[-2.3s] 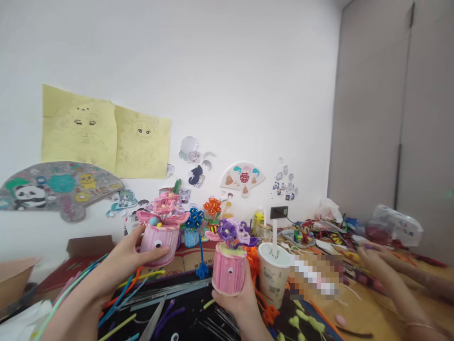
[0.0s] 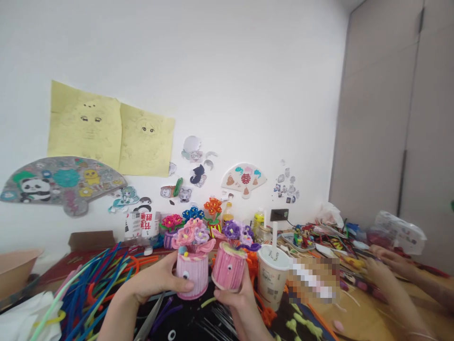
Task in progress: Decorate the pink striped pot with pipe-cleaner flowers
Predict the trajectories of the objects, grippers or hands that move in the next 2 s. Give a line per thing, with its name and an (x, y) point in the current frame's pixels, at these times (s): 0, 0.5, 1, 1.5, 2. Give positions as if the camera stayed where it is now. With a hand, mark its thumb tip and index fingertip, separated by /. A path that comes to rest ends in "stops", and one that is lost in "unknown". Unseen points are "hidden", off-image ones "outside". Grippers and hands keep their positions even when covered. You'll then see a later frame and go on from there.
light pink pot with pink flowers: (193, 263) (187, 252) (177, 234) (162, 225) (162, 226)
pink striped pot with purple flowers: (231, 260) (232, 259) (231, 256) (216, 233) (220, 243)
left hand: (194, 286)/(200, 252) (194, 278)/(195, 248) (189, 248)/(181, 229) (177, 237)/(165, 225) (178, 236)/(166, 222)
right hand: (216, 292)/(233, 256) (218, 284)/(231, 256) (217, 277)/(231, 256) (202, 252)/(217, 230) (206, 263)/(222, 240)

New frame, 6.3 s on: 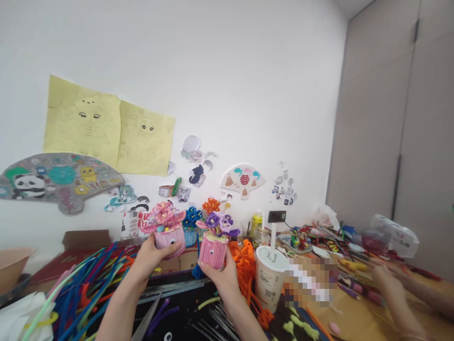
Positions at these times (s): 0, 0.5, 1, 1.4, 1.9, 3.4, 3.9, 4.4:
light pink pot with pink flowers: (167, 233) (168, 236) (169, 237) (170, 238) (170, 239) hidden hidden (177, 245)
pink striped pot with purple flowers: (214, 244) (211, 249) (211, 251) (215, 250) (214, 252) (215, 247) (219, 246) (223, 244)
left hand: (179, 240)/(167, 233) (180, 243)/(168, 237) (180, 243)/(169, 236) (180, 250)/(171, 237) (175, 257)/(167, 240) unknown
right hand: (201, 266)/(213, 245) (200, 274)/(209, 248) (200, 275)/(210, 248) (203, 273)/(213, 249) (203, 276)/(213, 251) (206, 268)/(223, 243) (207, 264)/(225, 241) (210, 260)/(228, 240)

